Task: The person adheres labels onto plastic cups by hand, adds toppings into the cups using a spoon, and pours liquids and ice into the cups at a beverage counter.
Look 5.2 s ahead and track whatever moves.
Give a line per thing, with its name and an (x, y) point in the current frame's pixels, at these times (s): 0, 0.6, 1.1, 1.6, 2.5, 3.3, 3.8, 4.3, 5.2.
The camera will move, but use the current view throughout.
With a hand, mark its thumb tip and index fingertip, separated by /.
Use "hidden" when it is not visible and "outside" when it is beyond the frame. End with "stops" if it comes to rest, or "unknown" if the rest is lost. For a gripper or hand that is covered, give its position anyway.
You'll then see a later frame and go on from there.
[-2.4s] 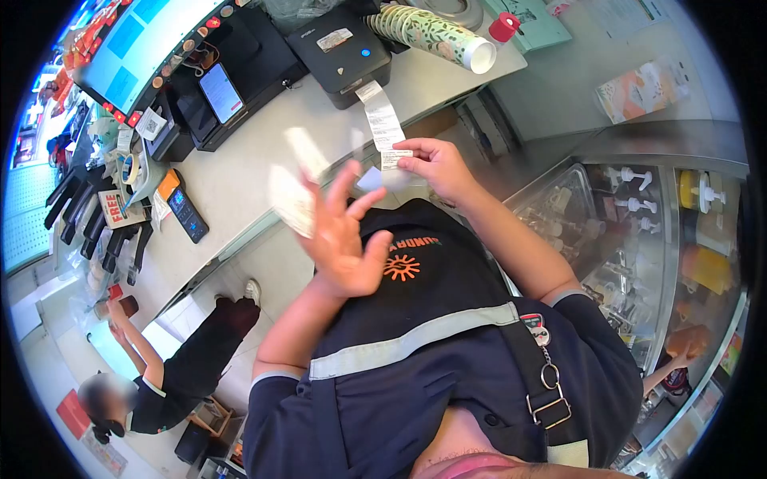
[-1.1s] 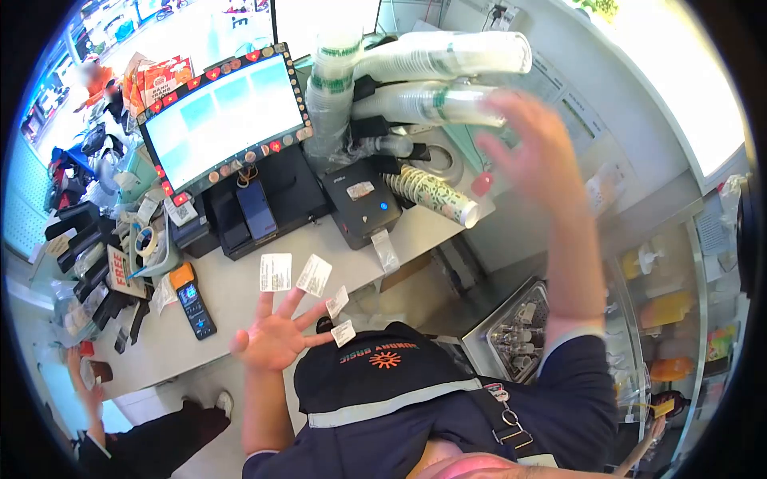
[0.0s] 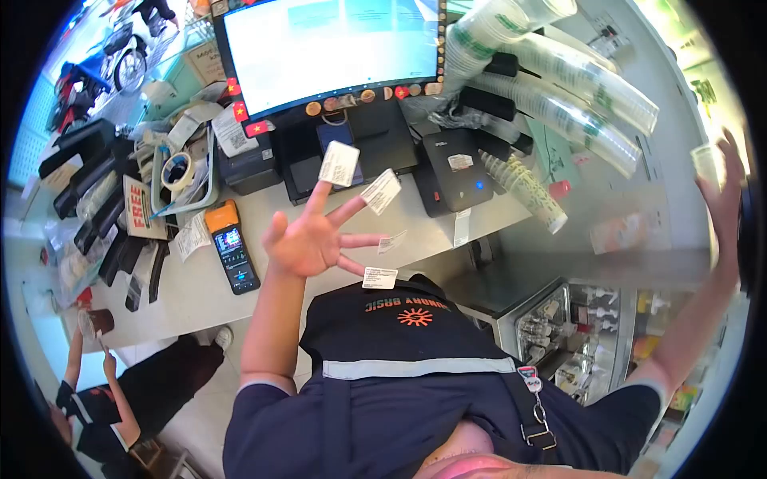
white printed label: (339, 163) (488, 223) (492, 241) (514, 242) (480, 231) hidden hidden hidden hidden
white printed label: (381, 192) (493, 257) (494, 272) (518, 269) hidden (478, 249) (477, 228) (331, 306) (554, 143)
white printed label: (391, 242) (477, 284) (478, 297) (504, 297) hidden (462, 294) (464, 276) (461, 273) (457, 269)
white printed label: (380, 278) (456, 302) (457, 313) (481, 318) hidden (445, 310) (446, 293) (443, 289) (438, 283)
tall clear plastic cup: (709, 165) (371, 334) (388, 331) (484, 249) (466, 230) (483, 159) hidden hidden hidden
tall clear plastic cup: hidden hidden (355, 348) (385, 354) (382, 350) (362, 357) (357, 339) (364, 331) (475, 227)
left hand: (272, 208)/(335, 171) (446, 188)/(482, 221) (448, 200)/(486, 237) (454, 261)/(498, 247) (454, 265)/(490, 222) (370, 189)/(457, 217) (382, 172)/(458, 196) unknown
right hand: (711, 174)/(722, 139) (400, 357)/(394, 351) (401, 355)/(405, 354) (531, 222)/(531, 190) (494, 228)/(511, 196) (465, 174)/(495, 163) (491, 237)/(486, 226) (385, 345)/(351, 304) (510, 218)/(542, 163)

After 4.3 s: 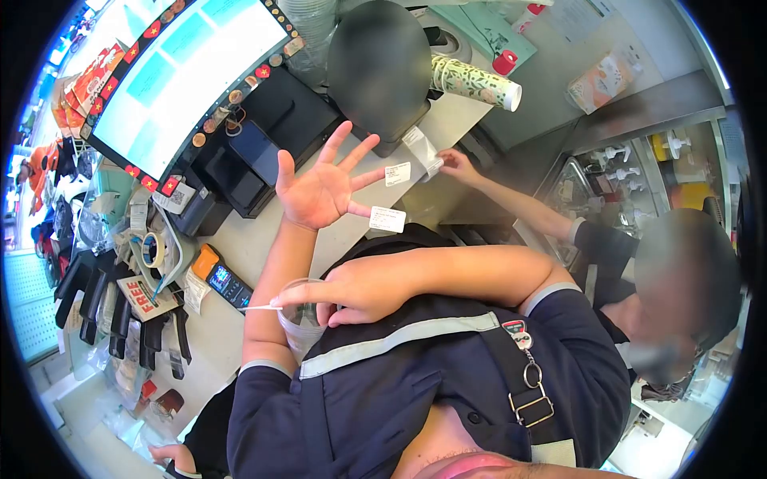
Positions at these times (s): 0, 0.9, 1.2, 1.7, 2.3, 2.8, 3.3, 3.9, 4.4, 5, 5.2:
white printed label: (261, 308) (382, 15) (360, 16) (335, 121) (332, 117) (347, 148) (337, 138) (320, 126) (321, 129) (260, 113) (253, 120)
white printed label: (389, 211) (387, 208) hidden hidden hidden hidden (392, 159) hidden hidden (380, 142) (379, 146)
white printed label: (376, 237) (372, 233) hidden hidden hidden hidden (384, 178) hidden hidden (379, 170) (378, 177)
tall clear plastic cup: (306, 317) (365, 157) (340, 139) (308, 116) (303, 110) (350, 140) (334, 130) (320, 121) (319, 120) (276, 112) (273, 122)
tall clear plastic cup: hidden (300, 317) (303, 327) (303, 328) (292, 325) (302, 306) (314, 285) (294, 299) (292, 304) (284, 295) (283, 297)
small clear plastic cup: hidden hidden hidden hidden hidden (422, 137) (399, 133) (584, 38) (426, 30) (419, 24) (397, 33)
right hand: (341, 321)/(276, 298) (389, 126)/(390, 44) (368, 78)/(390, 18) (333, 142)/(343, 110) (329, 137)/(351, 115) (451, 131)/(485, 125) (411, 117)/(427, 115) (579, 39)/(555, 37) (450, 27)/(452, 40) (416, 35)/(438, 12) (428, 37)/(456, 21)

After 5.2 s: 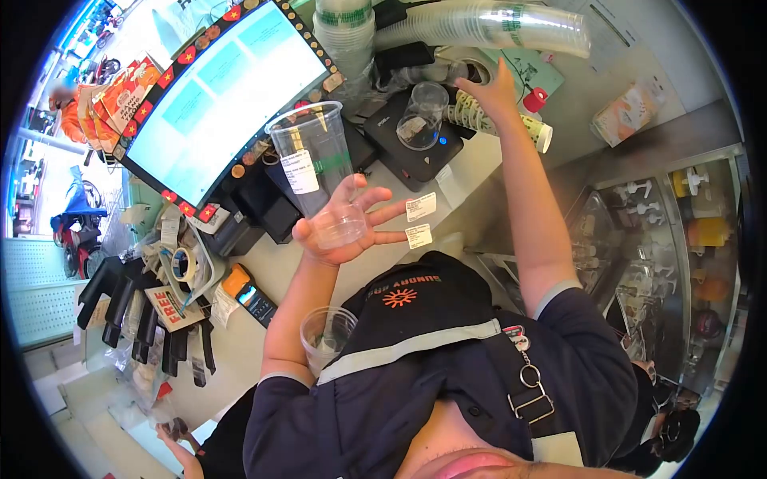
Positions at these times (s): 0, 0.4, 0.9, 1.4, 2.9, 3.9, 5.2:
white printed label: (421, 206) (419, 212) (416, 218) (390, 204) hidden hidden hidden
white printed label: (418, 235) (437, 267) (407, 269) (399, 237) hidden (375, 218) (419, 206)
tall clear plastic cup: (319, 174) (377, 176) (432, 101) (432, 101) (432, 101) hidden hidden
tall clear plastic cup: (327, 339) (336, 340) (326, 345) (337, 330) (408, 199) (432, 100) (432, 100)
tall clear plastic cup: hidden hidden hidden hidden (330, 349) (325, 336) (395, 204)
left hand: (293, 223)/(361, 176) (311, 211)/(408, 209) (280, 208)/(362, 172) (318, 187)/(374, 169) (380, 216)/(411, 195) (312, 179)/(355, 155) (416, 256)/(405, 203)
right hand: (464, 77)/(491, 61) (394, 159)/(366, 153) (432, 137)/(471, 107) (399, 254)/(398, 206) (421, 208)/(422, 187) (389, 237)/(391, 213) (416, 217)/(420, 192)

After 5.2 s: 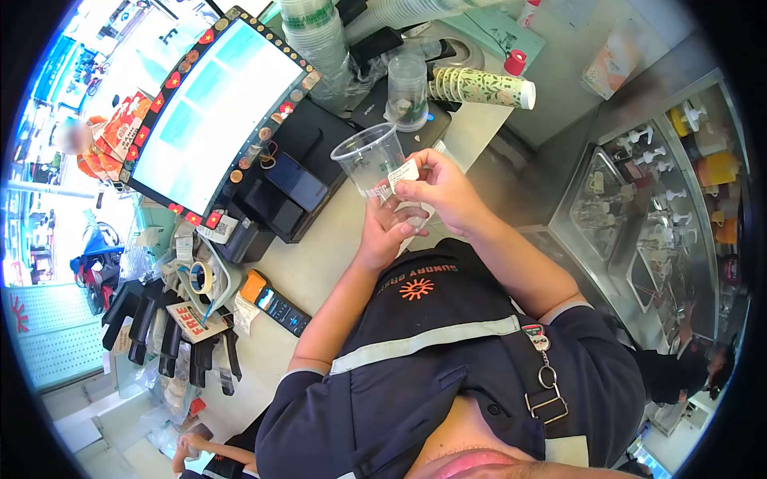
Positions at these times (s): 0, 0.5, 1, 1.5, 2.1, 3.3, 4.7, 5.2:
tall clear plastic cup: (407, 101) (379, 64) (519, 153) (692, 240) hidden hidden hidden hidden
tall clear plastic cup: (381, 177) (398, 52) (582, 156) (704, 241) hidden hidden hidden hidden
left hand: (409, 224)/(394, 177) (378, 133)/(362, 112) (542, 197)/(545, 142) (578, 225)/(582, 205) (479, 172)/(474, 167) (481, 196)/(457, 177) (444, 210)/(392, 186) (357, 206)/(305, 193)
right hand: (401, 185)/(404, 162) (400, 91)/(424, 52) (564, 180)/(585, 152) (691, 233)/(700, 248) (609, 207)/(608, 201) (487, 185)/(477, 176) (468, 126)/(465, 106) (480, 69)/(500, 58)

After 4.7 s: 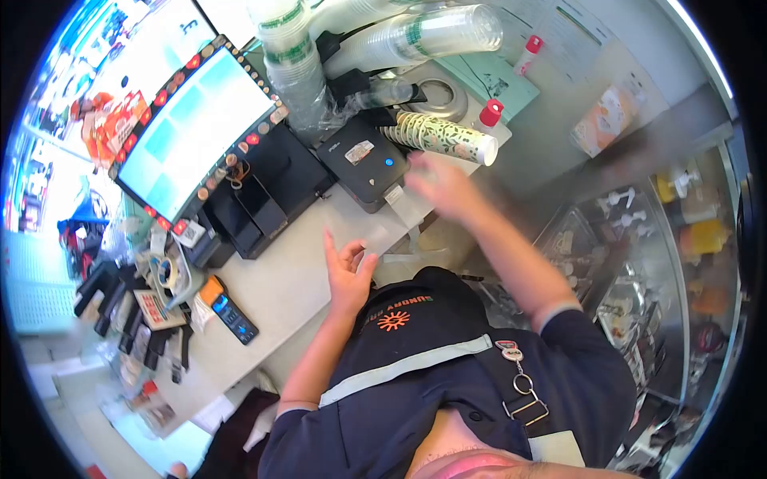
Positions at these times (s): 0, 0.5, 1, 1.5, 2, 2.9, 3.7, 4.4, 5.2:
small clear plastic cup: hidden (422, 103) (373, 300) (382, 273) (341, 264) (323, 230) (330, 220) (330, 209) (281, 210)
small clear plastic cup: hidden hidden (350, 313) (346, 322) (331, 328) (336, 307) (354, 300) (357, 287) (335, 292)
white printed label: hidden (250, 218) (398, 214) (391, 226) (383, 241) (397, 237) (336, 229) (337, 214) (263, 217)
white printed label: hidden (285, 210) (425, 254) (417, 268) (407, 285) hidden hidden hidden (411, 194)
left hand: (375, 258)/(331, 228) (289, 243)/(253, 222) (368, 294)/(387, 220) (364, 309)/(405, 274) (315, 310)/(395, 274) (333, 257)/(353, 238) (368, 253)/(351, 229) (364, 249)/(341, 227) (292, 250)/(327, 223)
right hand: (407, 181)/(412, 159) (428, 124)/(454, 112) (391, 334)/(388, 316) (386, 273)/(388, 270) (378, 249)/(361, 225) (410, 239)/(407, 239) (337, 241)/(344, 231) (349, 215)/(362, 186) (409, 200)/(416, 181)

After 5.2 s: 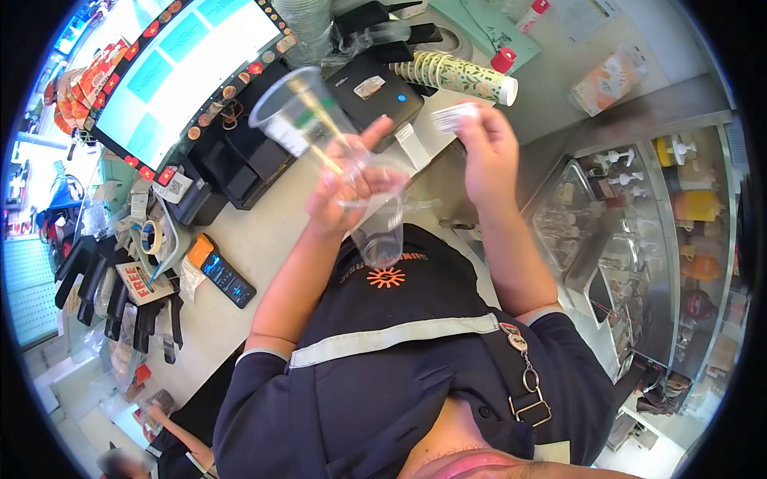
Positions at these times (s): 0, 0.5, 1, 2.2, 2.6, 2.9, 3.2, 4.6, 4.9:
small clear plastic cup: (309, 126) (301, 108) (338, 103) (421, 144) (458, 223) (636, 262) hidden hidden hidden
small clear plastic cup: (376, 222) (405, 165) (411, 151) (433, 232) (451, 239) (636, 268) hidden hidden hidden
white printed label: (285, 134) (282, 124) (333, 108) (425, 146) hidden hidden hidden hidden hidden
white printed label: (457, 116) (418, 133) (421, 162) (435, 231) hidden hidden hidden hidden hidden
left hand: (325, 172)/(363, 143) (340, 128)/(354, 111) (388, 119)/(369, 119) (437, 184)/(422, 151) (444, 171)/(461, 183) (547, 210)/(539, 213) (447, 191)/(442, 185) (411, 131)/(406, 132) (411, 122)/(407, 119)
right hand: (457, 120)/(459, 104) (434, 184)/(403, 146) (418, 172)/(423, 164) (445, 120)/(431, 118) (468, 245)/(476, 206) (627, 261)/(643, 269) (645, 261)/(654, 262) (418, 144)/(413, 139) (449, 152)/(439, 138)

